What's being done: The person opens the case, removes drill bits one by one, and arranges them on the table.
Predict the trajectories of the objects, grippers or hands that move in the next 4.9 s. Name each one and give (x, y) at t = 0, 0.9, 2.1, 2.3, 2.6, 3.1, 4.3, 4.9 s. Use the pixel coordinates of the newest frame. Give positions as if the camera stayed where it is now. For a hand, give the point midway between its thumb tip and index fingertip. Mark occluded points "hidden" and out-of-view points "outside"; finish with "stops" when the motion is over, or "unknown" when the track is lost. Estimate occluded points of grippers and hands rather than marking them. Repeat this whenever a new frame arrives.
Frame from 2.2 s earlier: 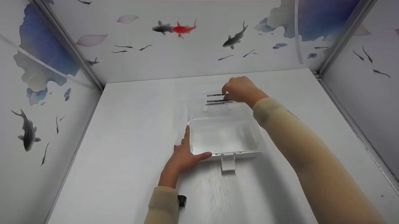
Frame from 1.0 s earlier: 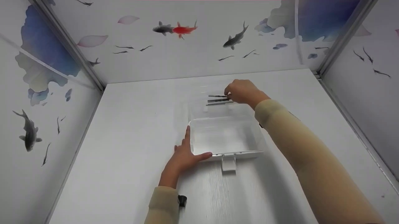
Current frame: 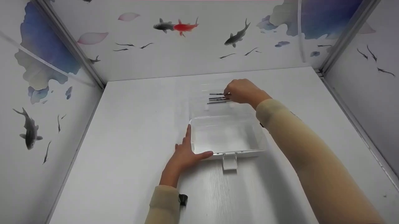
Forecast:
short dark drill bit: (219, 98) (221, 95) (239, 83) (247, 82) (259, 83) (272, 92) (278, 113) (278, 121)
right hand: (229, 99) (230, 96) (249, 84) (258, 84) (270, 85) (282, 95) (287, 115) (288, 121)

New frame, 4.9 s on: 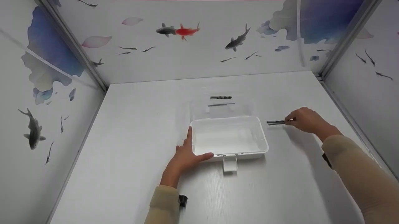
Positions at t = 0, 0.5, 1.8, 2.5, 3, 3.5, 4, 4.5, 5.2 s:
right hand: (287, 124) (287, 127) (286, 126) (286, 126) (288, 122) (287, 102) (272, 86) (249, 86) (234, 94)

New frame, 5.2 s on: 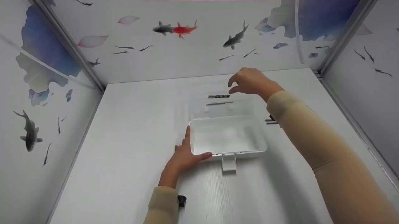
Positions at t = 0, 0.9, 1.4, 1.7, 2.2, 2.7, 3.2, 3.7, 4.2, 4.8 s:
long silver drill bit: (220, 103) (220, 103) (221, 100) (223, 99) (228, 93) (241, 85) (250, 86) (261, 89) (269, 98) (271, 106)
right hand: (233, 93) (230, 102) (232, 102) (232, 100) (237, 94) (250, 86) (260, 87) (271, 89) (279, 99) (281, 108)

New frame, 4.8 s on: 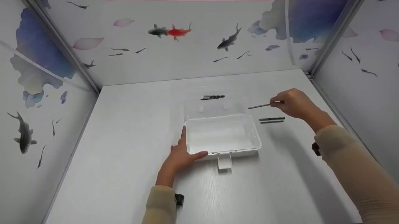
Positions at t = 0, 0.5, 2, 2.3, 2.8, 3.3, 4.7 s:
long silver drill bit: (264, 105) (265, 112) (274, 118) (275, 121) (276, 123) (277, 125) (273, 125)
right hand: (273, 107) (274, 114) (283, 120) (285, 123) (285, 125) (286, 126) (282, 126)

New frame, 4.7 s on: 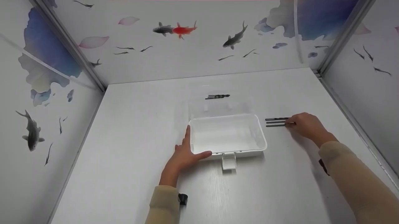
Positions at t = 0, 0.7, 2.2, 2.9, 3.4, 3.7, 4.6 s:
right hand: (289, 126) (289, 126) (298, 105) (274, 88) (245, 91) (236, 95) (229, 99)

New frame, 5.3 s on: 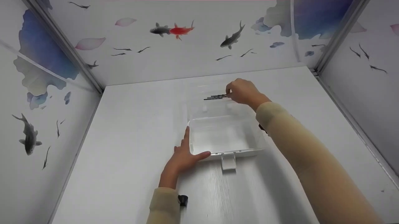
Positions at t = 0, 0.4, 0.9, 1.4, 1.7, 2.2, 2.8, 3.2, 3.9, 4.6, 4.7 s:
black twist drill bit with silver shank: (221, 95) (226, 90) (237, 85) (249, 84) (256, 85) (271, 90) (278, 101) (281, 106) (281, 116) (278, 125) (278, 126)
right hand: (231, 97) (235, 91) (247, 85) (259, 84) (267, 85) (281, 91) (288, 102) (290, 108) (289, 117) (286, 126) (286, 127)

